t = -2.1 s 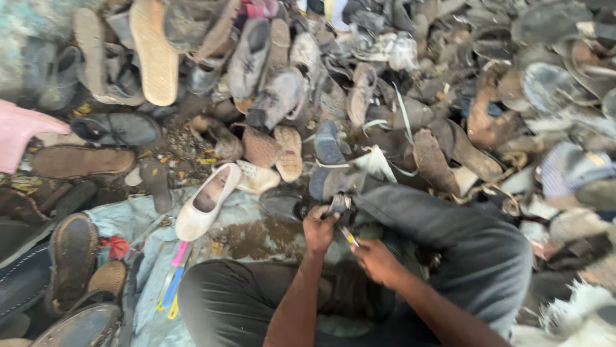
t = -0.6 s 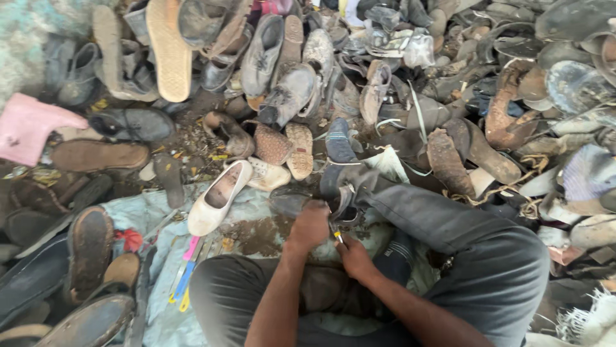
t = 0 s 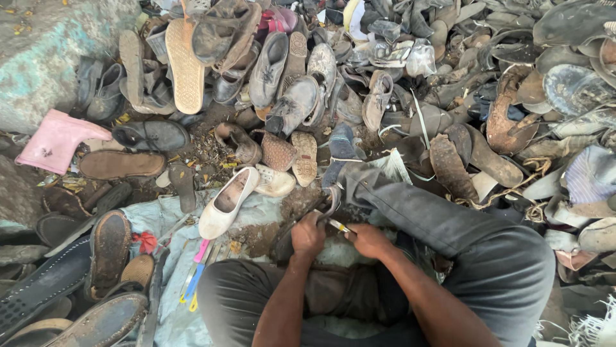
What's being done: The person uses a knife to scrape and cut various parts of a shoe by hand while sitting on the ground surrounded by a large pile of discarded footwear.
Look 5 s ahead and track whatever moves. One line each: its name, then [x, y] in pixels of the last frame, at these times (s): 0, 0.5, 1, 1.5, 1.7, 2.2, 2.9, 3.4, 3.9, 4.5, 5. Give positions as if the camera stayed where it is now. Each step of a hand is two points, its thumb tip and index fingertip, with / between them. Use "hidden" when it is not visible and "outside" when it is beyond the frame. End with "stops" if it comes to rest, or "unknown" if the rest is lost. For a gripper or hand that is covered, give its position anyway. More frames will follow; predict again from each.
knife with yellow handle: [340, 227] [333, 240] [332, 249] [321, 245] [324, 261] [322, 249] [337, 245] [333, 272] [327, 287] [322, 279] [312, 217]
left hand: [322, 220]/[321, 214] [319, 219]/[314, 217] [316, 219]/[310, 217] [311, 217]/[305, 217] [306, 216]/[301, 217] [299, 252]/[295, 239] [320, 229]/[312, 224] [323, 228]/[314, 223] [314, 223]/[314, 216] [314, 220]/[309, 222] [296, 225]/[286, 228]
right hand: [343, 235]/[345, 234] [334, 247]/[335, 245] [332, 257]/[333, 253] [329, 262]/[326, 257] [323, 269]/[322, 262] [323, 259]/[324, 251] [337, 254]/[338, 253] [336, 282]/[337, 282] [327, 302]/[330, 308] [321, 295]/[321, 290] [315, 232]/[316, 218]

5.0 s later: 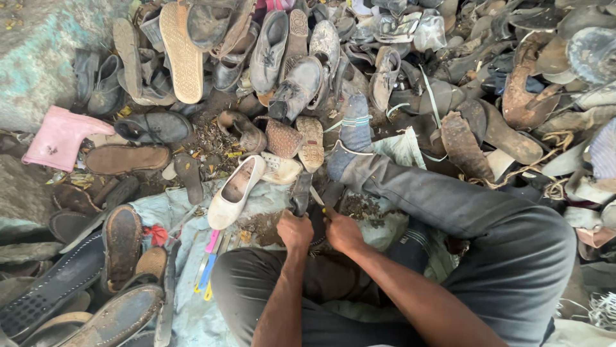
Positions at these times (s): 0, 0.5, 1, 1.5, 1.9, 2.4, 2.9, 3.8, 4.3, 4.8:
knife with yellow handle: [321, 203] [310, 217] [307, 222] [304, 230] [302, 248] [361, 241] [361, 223] [344, 204] [330, 195] [362, 251]
dark worn shoe: [314, 204] [306, 206] [310, 209] [312, 217] [321, 211] [321, 211] [321, 211] [328, 217] [326, 220] [314, 216]
dark grey shoe upper: hidden hidden [279, 214] [273, 238] [251, 285] [196, 227] hidden hidden hidden hidden
left hand: [305, 212]/[295, 215] [292, 213]/[281, 215] [285, 222]/[280, 221] [279, 244]/[269, 237] [261, 291]/[261, 280] [242, 227]/[227, 221] [312, 203]/[308, 204] [319, 190]/[317, 196] [288, 195]/[288, 197] [355, 188]/[346, 161]
right hand: [324, 218]/[325, 204] [316, 229]/[313, 218] [312, 232]/[310, 227] [321, 247]/[311, 227] [312, 251]/[316, 253] [370, 260]/[369, 240] [370, 241]/[367, 223] [352, 217]/[348, 200] [346, 201]/[348, 203] [366, 259]/[361, 239]

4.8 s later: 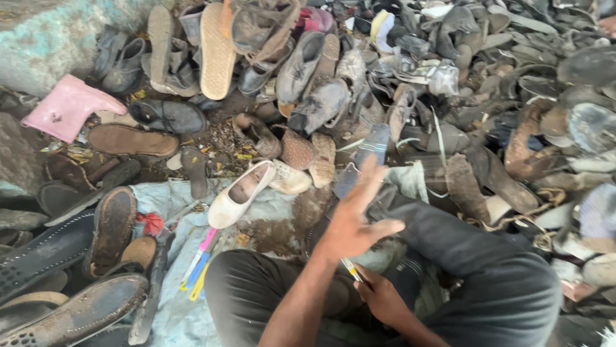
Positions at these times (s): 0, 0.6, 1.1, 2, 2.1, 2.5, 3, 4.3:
knife with yellow handle: [354, 273] [354, 243] [362, 234] [347, 224] [345, 214] [314, 198] [330, 214] [356, 232]
dark worn shoe: [322, 229] [323, 226] [316, 209] [314, 213] [314, 209] [303, 222] [310, 224] hidden
left hand: [367, 209]/[361, 181] [316, 224]/[306, 224] [302, 238]/[296, 228] [295, 229]/[287, 212] [298, 227]/[293, 207] [296, 234]/[292, 213] [320, 228]/[294, 214] [227, 199]/[214, 184]
right hand: [357, 281]/[354, 261] [359, 260]/[360, 243] [364, 255]/[369, 239] [345, 244]/[350, 229] [338, 234]/[346, 228] [311, 219]/[320, 209] [320, 239]/[324, 227] [355, 254]/[362, 246]

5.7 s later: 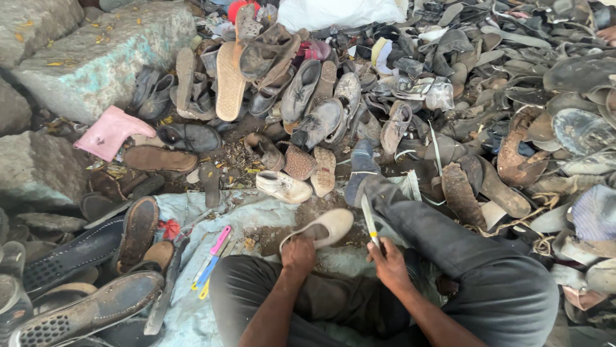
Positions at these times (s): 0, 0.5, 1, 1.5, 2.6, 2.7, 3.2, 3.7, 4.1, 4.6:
knife with yellow handle: [371, 226] [352, 246] [345, 249] [338, 252] [324, 273] [327, 276] [346, 260] [340, 273] [335, 270] [323, 276]
white slip-on shoe: [320, 232] [323, 221] [320, 222] [320, 220] [324, 225] [323, 226] [334, 226] stops
left hand: [313, 241]/[313, 240] [329, 235]/[329, 234] [326, 236]/[326, 236] [322, 234]/[323, 229] [324, 239]/[316, 239] [318, 249]/[314, 248] [342, 248]/[339, 247] [340, 247]/[333, 252] [339, 241]/[341, 245] [336, 237]/[340, 240]
right hand: [369, 244]/[371, 246] [359, 263]/[360, 248] [348, 262]/[350, 247] [339, 256]/[339, 255] [326, 285]/[323, 292] [325, 281]/[324, 289] [343, 264]/[342, 257] [338, 286]/[339, 279] [331, 277]/[330, 282] [322, 275]/[316, 282]

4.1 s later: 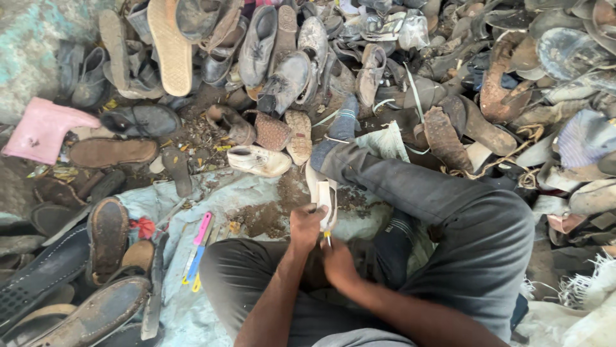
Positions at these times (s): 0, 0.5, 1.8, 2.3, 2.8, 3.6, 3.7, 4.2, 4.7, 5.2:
knife with yellow handle: [327, 235] [317, 243] [344, 225] [353, 222] [343, 212] [335, 208] [337, 213] [330, 234] [327, 226] [330, 206]
white slip-on shoe: [321, 197] [320, 197] [281, 213] [293, 209] [292, 211] [291, 211] [291, 210] [289, 209] [291, 208] [298, 203]
left hand: [327, 207]/[329, 210] [324, 204]/[328, 205] [318, 196]/[315, 197] [325, 186]/[325, 180] [324, 185]/[318, 181] [314, 184]/[314, 182] [313, 184]/[314, 181] [297, 181]/[301, 178] [306, 212]/[305, 211] [315, 198]/[316, 195]
right hand: [324, 243]/[324, 248] [315, 243]/[310, 251] [346, 235]/[349, 237] [357, 240]/[361, 248] [349, 224]/[349, 226] [338, 221]/[341, 217] [338, 222]/[340, 217] [334, 239]/[333, 235] [327, 233]/[328, 223] [328, 214]/[328, 209]

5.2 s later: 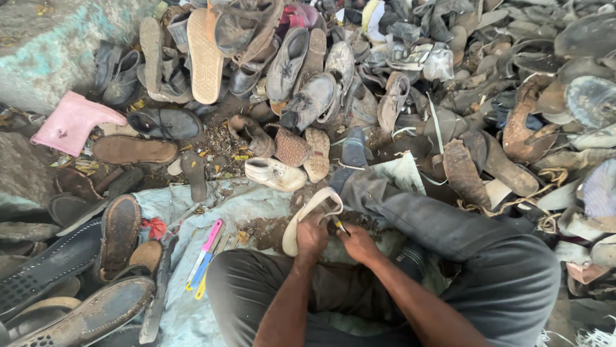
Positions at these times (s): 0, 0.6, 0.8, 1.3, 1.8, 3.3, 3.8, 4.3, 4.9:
knife with yellow handle: [340, 226] [328, 264] [327, 262] [342, 243] [346, 260] [311, 269] [327, 220] [323, 238] hidden
left hand: [326, 217]/[327, 213] [316, 211]/[314, 211] [319, 220]/[316, 213] [328, 222]/[325, 218] [329, 224]/[327, 222] [300, 208]/[307, 206] [309, 215]/[295, 212] [303, 214]/[295, 217] [288, 226]/[282, 228]
right hand: [337, 234]/[337, 229] [331, 274]/[329, 268] [331, 275]/[330, 268] [346, 256]/[343, 248] [345, 269]/[346, 264] [305, 272]/[303, 275] [328, 228]/[328, 212] [325, 246]/[323, 232] [319, 252]/[313, 248]

